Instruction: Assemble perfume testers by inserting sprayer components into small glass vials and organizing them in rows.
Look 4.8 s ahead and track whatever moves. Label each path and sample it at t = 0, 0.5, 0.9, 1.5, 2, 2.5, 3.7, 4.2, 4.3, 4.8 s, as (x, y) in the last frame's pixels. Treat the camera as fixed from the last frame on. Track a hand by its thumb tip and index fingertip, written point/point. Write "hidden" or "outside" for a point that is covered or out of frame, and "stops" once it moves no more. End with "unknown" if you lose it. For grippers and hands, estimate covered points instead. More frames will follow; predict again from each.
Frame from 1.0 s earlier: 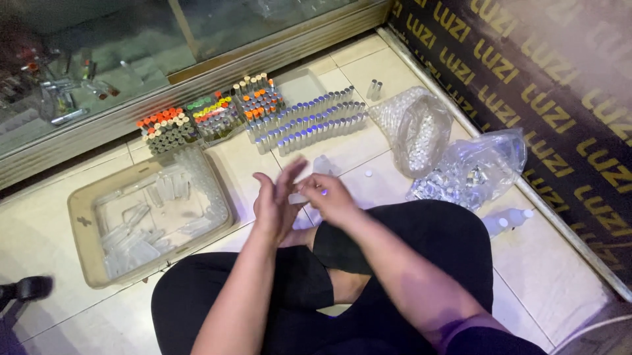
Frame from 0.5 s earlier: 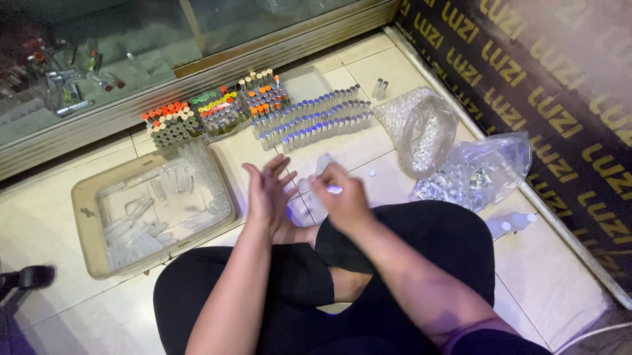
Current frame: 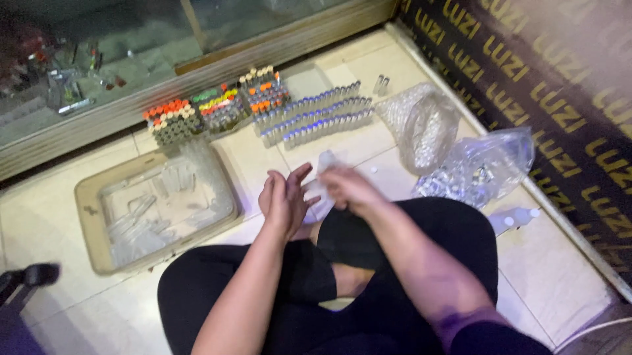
small glass vial with silver cap: (319, 184) (304, 195) (313, 188) (307, 198) (323, 192) (323, 182) (319, 179) (309, 181) (301, 180) (314, 187)
left hand: (262, 170)/(302, 160) (250, 169)/(297, 156) (249, 170)/(297, 158) (247, 173)/(302, 160) (238, 170)/(290, 158) (318, 184)/(321, 173) (316, 185)/(315, 176) (304, 187)/(302, 177) (297, 186)/(295, 176) (312, 193)/(312, 182)
right hand: (314, 177)/(323, 184) (312, 189)/(317, 190) (311, 184)/(317, 191) (307, 184)/(314, 193) (314, 174)/(320, 181) (329, 159)/(329, 173) (327, 186)/(324, 168) (348, 177)/(354, 171) (356, 198)/(367, 191) (328, 189)/(324, 170)

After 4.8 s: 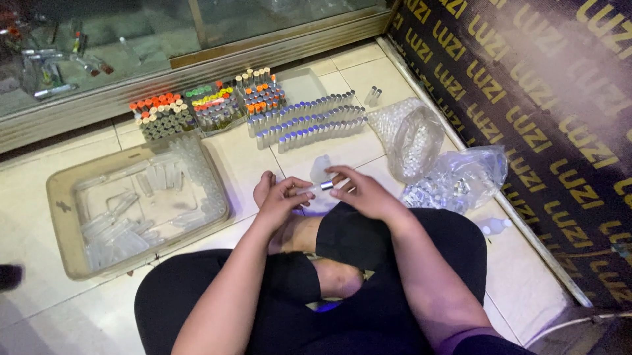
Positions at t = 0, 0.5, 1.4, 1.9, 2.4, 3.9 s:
small glass vial with silver cap: (315, 188) (319, 185) (317, 179) (314, 179) (313, 180) (271, 143)
left hand: (312, 195)/(311, 184) (320, 191)/(318, 181) (315, 187)/(314, 177) (314, 188)/(311, 177) (315, 189)/(312, 176) (237, 166)/(231, 159)
right hand: (332, 191)/(327, 172) (330, 179)/(326, 178) (323, 178)/(320, 171) (320, 178)/(318, 173) (321, 181)/(319, 177) (276, 147)/(274, 143)

